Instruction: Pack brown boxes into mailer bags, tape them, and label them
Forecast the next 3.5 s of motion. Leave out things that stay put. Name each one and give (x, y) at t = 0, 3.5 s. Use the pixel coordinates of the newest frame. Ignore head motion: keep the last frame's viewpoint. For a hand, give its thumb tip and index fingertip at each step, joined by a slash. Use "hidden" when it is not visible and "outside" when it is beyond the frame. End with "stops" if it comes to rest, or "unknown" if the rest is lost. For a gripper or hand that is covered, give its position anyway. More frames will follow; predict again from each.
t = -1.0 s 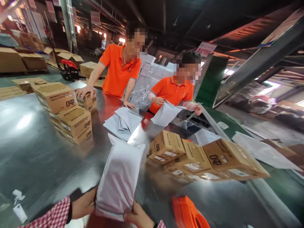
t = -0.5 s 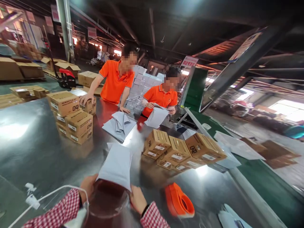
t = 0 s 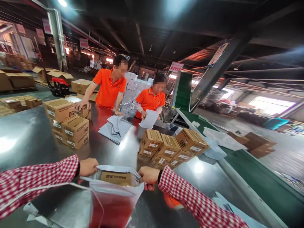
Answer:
left hand: (97, 169)/(93, 169) (97, 182)/(92, 183)
right hand: (142, 181)/(141, 186) (97, 184)/(97, 186)

